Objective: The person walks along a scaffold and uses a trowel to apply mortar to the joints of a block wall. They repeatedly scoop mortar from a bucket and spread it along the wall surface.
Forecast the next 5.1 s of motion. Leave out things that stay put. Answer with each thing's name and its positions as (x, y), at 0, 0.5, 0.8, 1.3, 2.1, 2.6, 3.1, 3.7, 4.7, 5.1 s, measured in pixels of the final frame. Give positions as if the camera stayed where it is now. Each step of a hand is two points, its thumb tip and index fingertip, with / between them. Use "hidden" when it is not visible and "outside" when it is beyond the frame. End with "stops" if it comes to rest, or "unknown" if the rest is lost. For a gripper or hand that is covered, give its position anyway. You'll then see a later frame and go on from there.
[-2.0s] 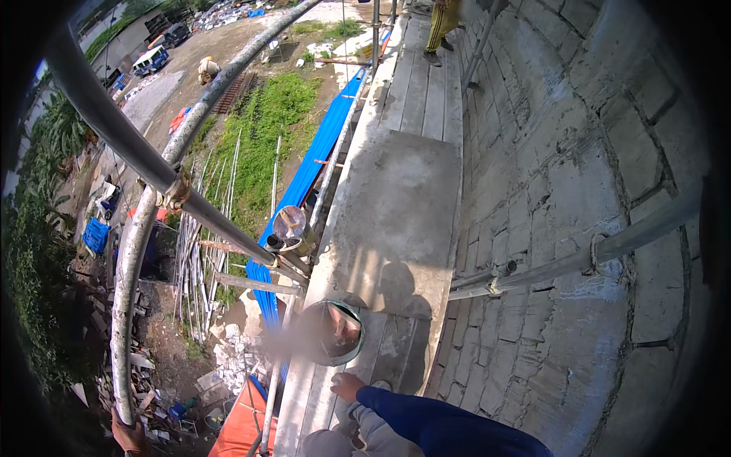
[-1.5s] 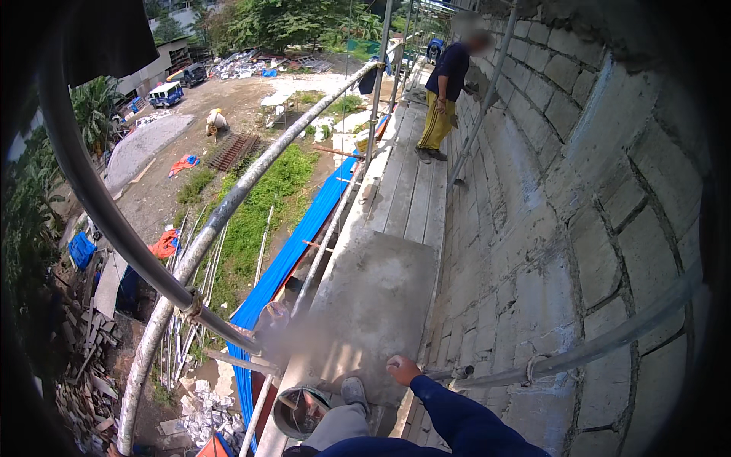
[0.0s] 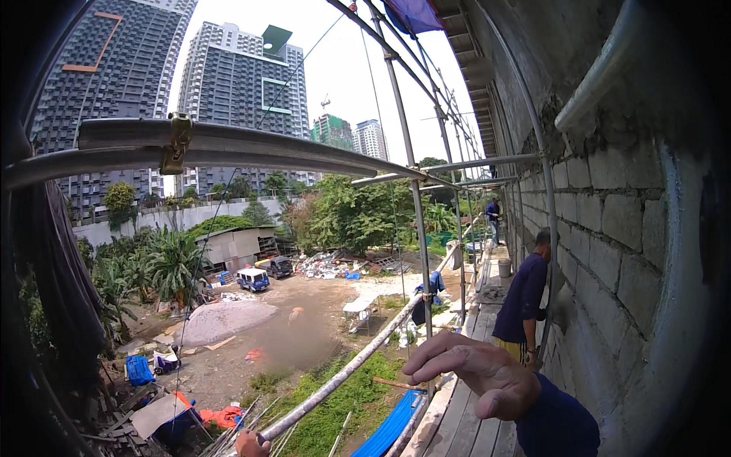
blue cloth garment: (428, 297) (428, 297) (428, 297) (428, 297) (428, 297) (428, 297) (435, 285) (433, 289) (434, 272) (435, 255)
left hand: (263, 447)/(253, 441) (265, 446)/(249, 435) (322, 399)/(310, 386) (371, 348)/(363, 340) (412, 297)/(410, 293) (466, 271)/(466, 267) (440, 272)/(435, 270) (436, 270)/(431, 271) (431, 270)/(428, 267) (436, 258)/(430, 251)
right hand: (484, 410)/(419, 379) (456, 390)/(378, 357) (459, 355)/(425, 341) (496, 403)/(493, 409) (482, 359)/(484, 361) (477, 309)/(477, 312) (476, 296)/(477, 299) (493, 309)/(493, 311) (442, 255)/(440, 256) (435, 235)/(434, 235)

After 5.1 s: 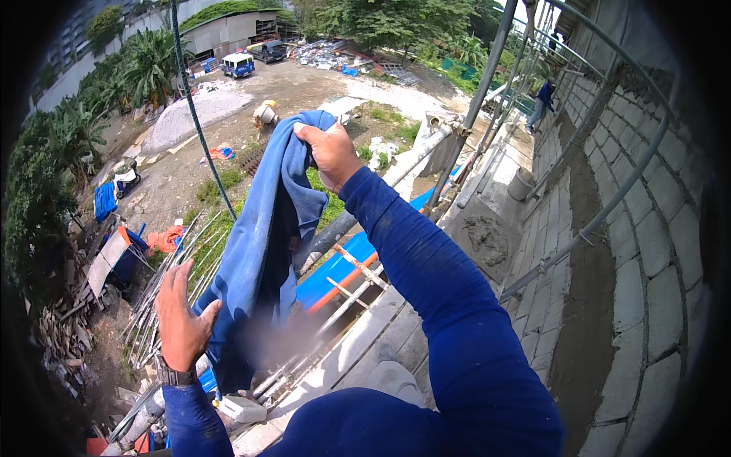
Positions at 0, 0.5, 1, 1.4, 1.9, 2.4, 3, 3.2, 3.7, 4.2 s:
blue cloth garment: (265, 234) (437, 111) (433, 155) (425, 147) stops
white mortar bucket with yellow label: hidden hidden hidden hidden (270, 290) (270, 290) (257, 270) (261, 290) (317, 359) (334, 377)
metal hoist hook on a rope: hidden (304, 245) (304, 245) (304, 245) (304, 245) (304, 245) (304, 245) (304, 245) (284, 284) (260, 347)
left hand: (213, 307)/(188, 266) (283, 308)/(260, 285) (286, 300)/(253, 293) (292, 296)/(261, 288) (245, 353)/(214, 318) (236, 363)/(217, 333) (230, 353)/(214, 330) (235, 357)/(218, 336) (237, 356)/(218, 333) (287, 377)/(265, 361)
right hand: (297, 129)/(291, 128) (491, 94)/(487, 92) (452, 185)/(452, 187) (447, 206)/(447, 208) (399, 324)/(398, 327) (274, 306)/(274, 304) (259, 270)/(263, 278) (258, 283)/(265, 293) (303, 350)/(310, 356) (329, 378)/(336, 385)

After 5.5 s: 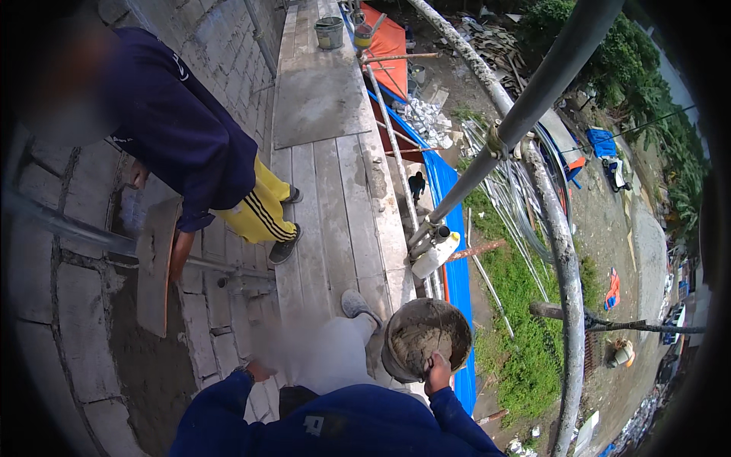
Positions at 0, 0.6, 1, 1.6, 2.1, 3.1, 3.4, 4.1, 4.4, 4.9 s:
white mortar bucket with yellow label: (426, 340) (369, 200) (362, 154) (385, 113) (341, 81) (298, 105) (304, 103) (306, 110) (301, 110) (298, 86)
left hand: (271, 373)/(271, 367) (314, 223)/(317, 228) (321, 140)/(325, 156) (359, 89)/(359, 102) (317, 76)/(320, 85) (298, 85)/(297, 90) (292, 94)/(293, 100) (291, 117)/(295, 124) (284, 114)/(288, 119) (291, 66)/(291, 68)
right hand: (433, 352)/(431, 363) (385, 184)/(391, 199) (369, 123)/(373, 133) (385, 67)/(385, 73) (334, 48)/(338, 52) (309, 71)/(314, 74) (310, 66)/(316, 70) (297, 73)/(303, 68) (294, 73)/(299, 71) (300, 64)/(306, 66)

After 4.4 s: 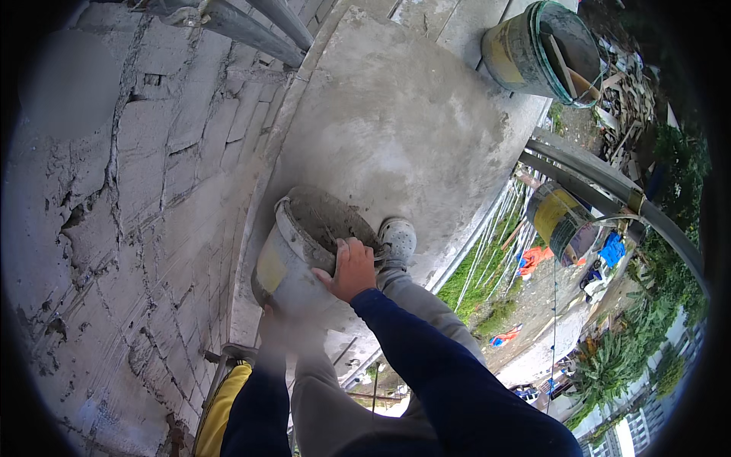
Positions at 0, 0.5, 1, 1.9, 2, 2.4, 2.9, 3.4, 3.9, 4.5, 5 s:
white mortar bucket with yellow label: (311, 254) (332, 232) (358, 208) (413, 134) (430, 102) (472, 117) (486, 163) outside outside (185, 333) (187, 367)
left hand: (266, 306)/(271, 309) (307, 305)/(304, 309) (318, 259)/(292, 251) (357, 117)/(275, 49) (404, 57)/(375, 37) (572, 52)/outside (488, 136)/(447, 87) (122, 392)/(129, 364) (176, 385)/(181, 372) (281, 445)/(285, 436) outside
right hand: (317, 271)/(341, 239) (366, 193)/(387, 177) (407, 148)/(416, 149) (493, 132)/(470, 135) (482, 142)/(461, 149) (482, 166)/(459, 163) (502, 187)/(488, 176) (636, 399)/(632, 361) unknown

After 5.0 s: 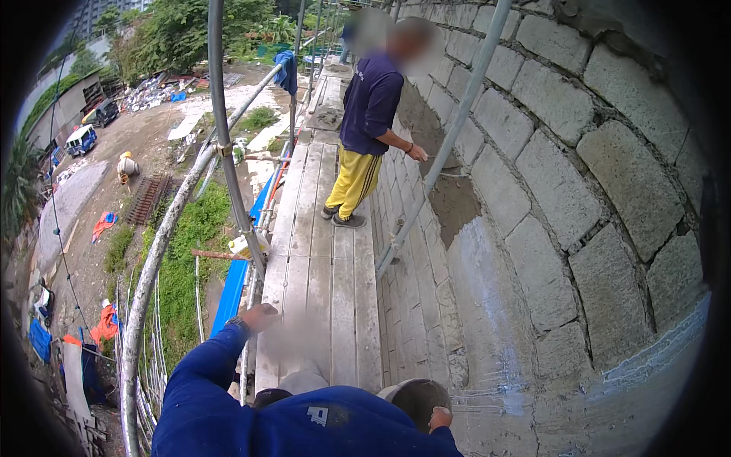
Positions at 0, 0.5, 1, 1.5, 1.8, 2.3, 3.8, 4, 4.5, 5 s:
white mortar bucket with yellow label: (415, 406) (412, 330) (374, 263) (334, 185) (318, 157) (298, 150) (307, 153) stops
left hand: (274, 318)/(272, 314) (215, 226)/(213, 220) (254, 202)/(252, 200) (266, 137)/(265, 134) (255, 110)/(253, 110) (238, 107)/(230, 105) (236, 117)/(226, 119) (237, 117)/(228, 117) (241, 116)/(232, 112) (244, 116)/(234, 113)
right hand: (433, 407)/(432, 407) (428, 318)/(429, 319) (383, 251)/(384, 253) (345, 170)/(346, 173) (324, 140)/(325, 143) (306, 125)/(306, 128) (305, 154)/(306, 153) (301, 151)/(301, 152) (283, 99)/(282, 99) (246, 92)/(247, 93)

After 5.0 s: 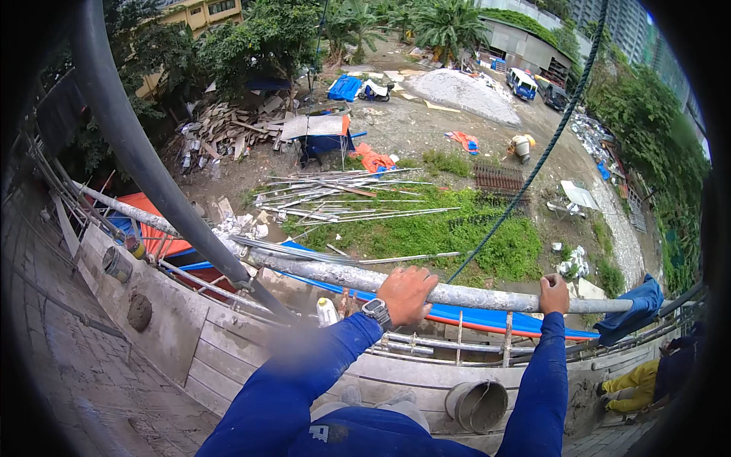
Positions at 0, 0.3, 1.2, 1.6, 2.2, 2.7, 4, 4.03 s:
left hand: (427, 307)/(431, 283) (428, 305)/(431, 283) (428, 304)/(429, 285) (426, 305)/(430, 282) (428, 306)/(433, 282) (430, 306)/(439, 286) (411, 299)/(418, 282) (408, 287)/(411, 270)

